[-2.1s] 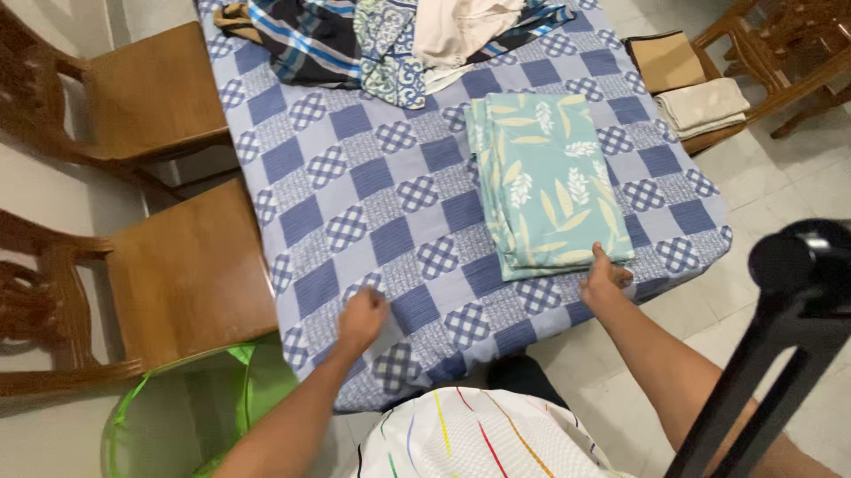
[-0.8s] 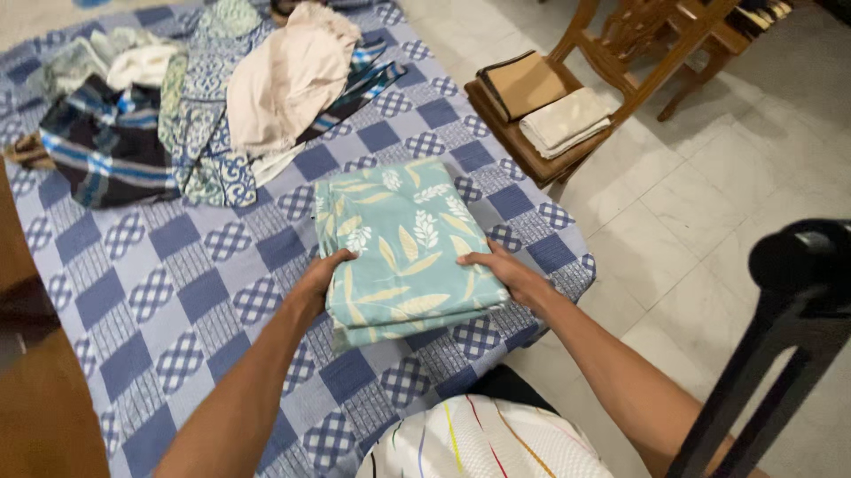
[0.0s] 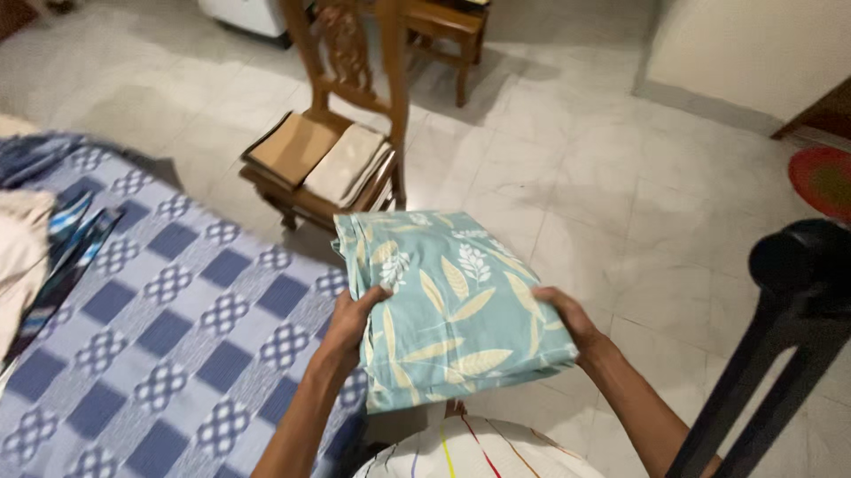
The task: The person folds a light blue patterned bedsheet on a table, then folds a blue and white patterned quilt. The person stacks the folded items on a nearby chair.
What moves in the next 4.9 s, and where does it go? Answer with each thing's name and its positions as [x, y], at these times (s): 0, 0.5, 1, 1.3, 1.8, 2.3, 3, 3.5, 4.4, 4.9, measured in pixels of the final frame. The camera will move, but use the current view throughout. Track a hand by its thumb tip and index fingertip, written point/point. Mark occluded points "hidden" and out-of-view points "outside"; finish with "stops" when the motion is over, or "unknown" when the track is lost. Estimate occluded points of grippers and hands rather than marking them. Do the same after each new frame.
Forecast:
light blue leaf-patterned folded bedsheet: [452, 305] [543, 149] [586, 31] outside outside outside outside outside outside outside
left hand: [386, 290]/[387, 282] [501, 139]/[495, 143] [564, 3]/[538, 15] outside outside outside outside outside outside outside
right hand: [533, 285]/[512, 291] [622, 104]/[571, 119] [661, 1]/[616, 17] outside outside outside outside outside outside outside

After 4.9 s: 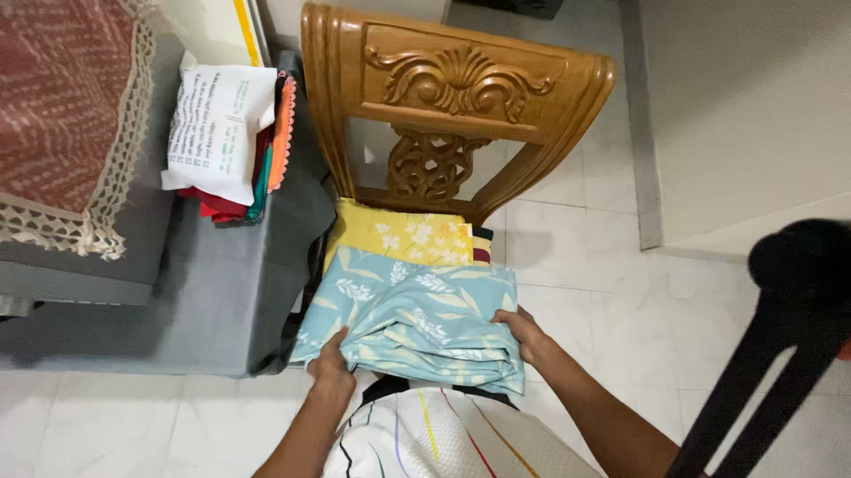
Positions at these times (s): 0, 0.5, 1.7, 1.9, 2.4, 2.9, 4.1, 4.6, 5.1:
light blue leaf-patterned folded bedsheet: [415, 319] [416, 261] [463, 224] [452, 222] [420, 228] [420, 228] hidden hidden hidden
left hand: [347, 328]/[335, 338] [359, 264]/[340, 260] [430, 282]/[439, 254] [418, 283]/[429, 255] [415, 257]/[409, 257] [216, 367]/[261, 309] outside outside outside
right hand: [493, 320]/[494, 304] [498, 281]/[503, 260] [475, 286]/[470, 258] [482, 292]/[470, 263] [471, 217]/[457, 226] [375, 225]/[347, 246] outside outside outside

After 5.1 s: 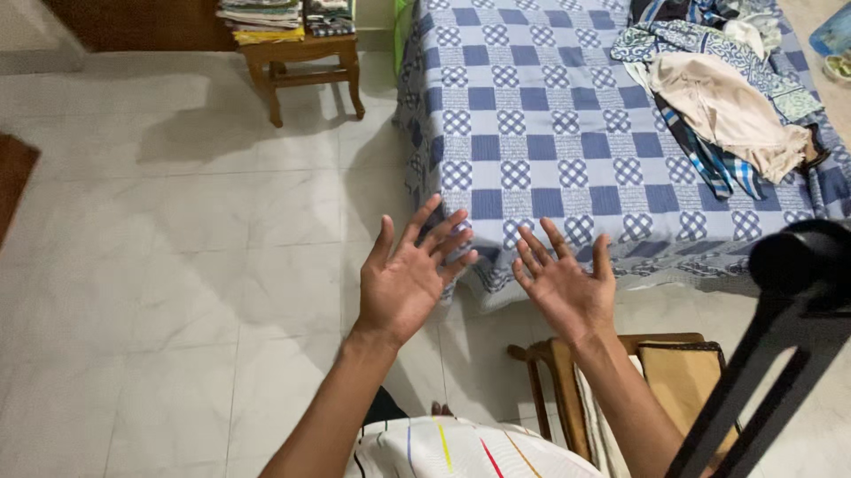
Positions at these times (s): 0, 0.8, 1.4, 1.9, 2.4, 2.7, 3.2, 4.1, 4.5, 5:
blue, green and white tile-patterned cloth: [705, 56] [705, 56] [705, 56] [705, 56] [705, 56] [705, 56] outside outside [484, 38] [465, 39]
left hand: [383, 219]/[439, 199] [317, 23]/[362, 34] outside/[421, 11] [448, 69]/[447, 70] [455, 46]/[451, 50] [456, 35]/[452, 41] [457, 36]/[452, 43] [457, 23]/[470, 24] [424, 46]/[428, 49] [406, 65]/[401, 75]
right hand: [608, 236]/[544, 225] [498, 89]/[469, 94] [480, 93]/[481, 104] [490, 61]/[497, 79] [499, 43]/[514, 51] [521, 32]/[535, 40] [560, 33]/[559, 34] [400, 37]/[400, 42] [459, 61]/[466, 76] [431, 55]/[456, 53]

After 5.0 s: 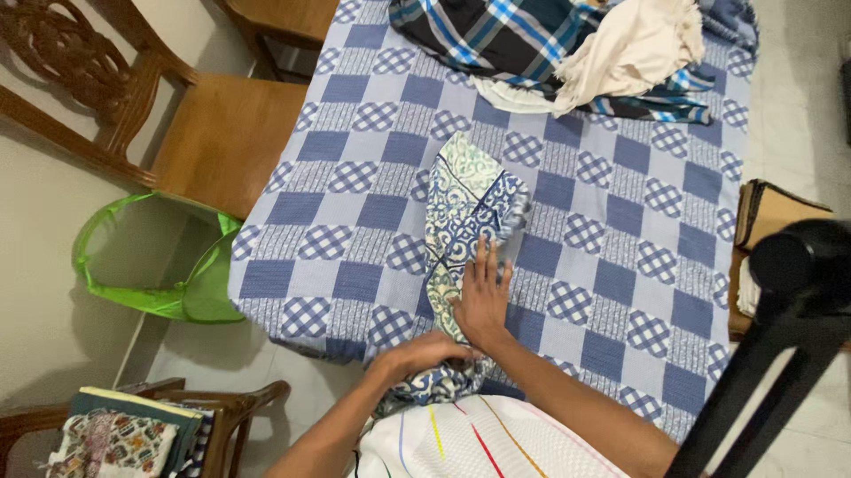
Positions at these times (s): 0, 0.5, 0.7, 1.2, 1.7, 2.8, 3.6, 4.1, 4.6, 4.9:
blue, green and white tile-patterned cloth: [465, 239] [481, 266] [517, 274] [527, 303] [535, 303] [484, 311] [493, 287] [508, 226] [515, 235] [509, 238]
left hand: [470, 359]/[467, 367] [457, 340]/[438, 326] [460, 356]/[451, 359] [457, 304]/[430, 280] [446, 279]/[440, 278] [383, 291]/[381, 275] [342, 210]/[333, 211] [426, 116]/[419, 95] [380, 232]/[350, 226] [356, 285]/[341, 280]
right hand: [451, 296]/[472, 262] [539, 273]/[540, 273] [610, 296]/[605, 293] [649, 328]/[624, 321] [642, 320]/[632, 316] [493, 239]/[530, 202] [579, 227]/[584, 212] [642, 186]/[656, 179] [629, 295]/[665, 302] [612, 349]/[632, 366]

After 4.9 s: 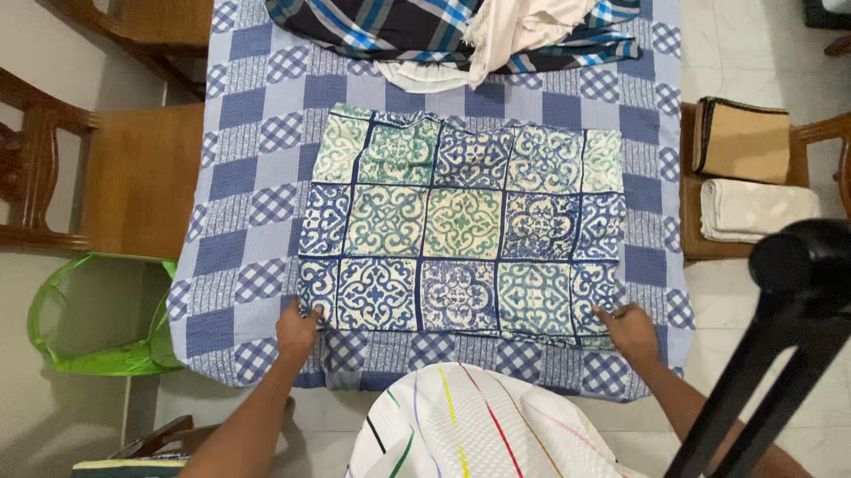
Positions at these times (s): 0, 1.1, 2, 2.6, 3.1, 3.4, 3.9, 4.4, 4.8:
blue, green and white tile-patterned cloth: [464, 226] [467, 235] [477, 215] [477, 212] [478, 219] [476, 224] stops
left hand: [320, 306]/[304, 303] [331, 326]/[315, 312] [428, 277]/[415, 243] [392, 266]/[374, 239] [461, 252]/[460, 221] [444, 241]/[439, 211] [409, 219]/[397, 191] [406, 213]/[392, 185] [469, 220]/[469, 191]
right hand: [594, 310]/[617, 322] [606, 346]/[634, 339] [502, 275]/[523, 248] [572, 269]/[599, 256] [461, 252]/[468, 225] [507, 240]/[523, 214] [557, 226]/[580, 208] [562, 220]/[591, 202] [470, 220]/[478, 194]

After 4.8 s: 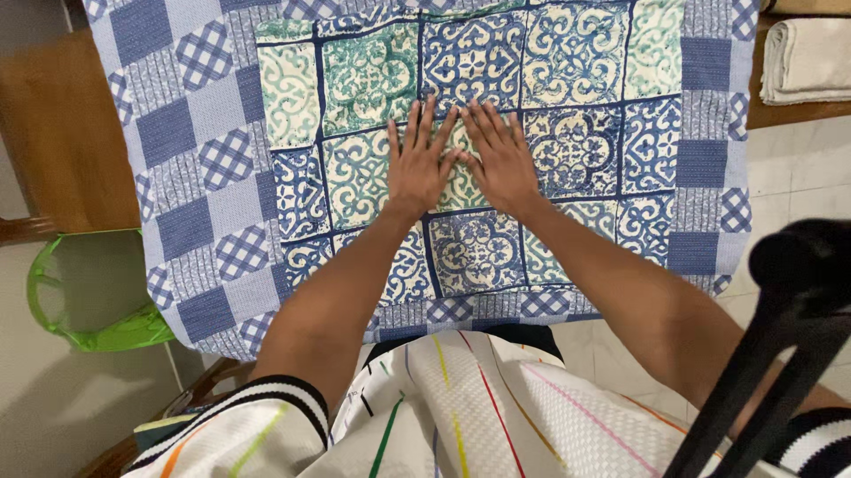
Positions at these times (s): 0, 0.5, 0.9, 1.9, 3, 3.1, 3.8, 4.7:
blue, green and white tile-patterned cloth: [472, 159] [471, 165] [470, 167] [473, 172] [472, 164] [471, 165] [466, 167] [443, 176]
left hand: [459, 150]/[453, 109] [396, 98]/[375, 57] [381, 90]/[357, 53] [377, 78]/[354, 37] [323, 312]/[288, 289] [323, 319]/[287, 298] [424, 269]/[412, 242] [472, 266]/[463, 255]
right hand: [461, 153]/[466, 110] [547, 89]/[572, 49] [596, 58]/[632, 26] [598, 56]/[632, 24] [631, 273]/[668, 262] [631, 277]/[666, 272] [567, 243]/[587, 221] [569, 64]/[584, 11]

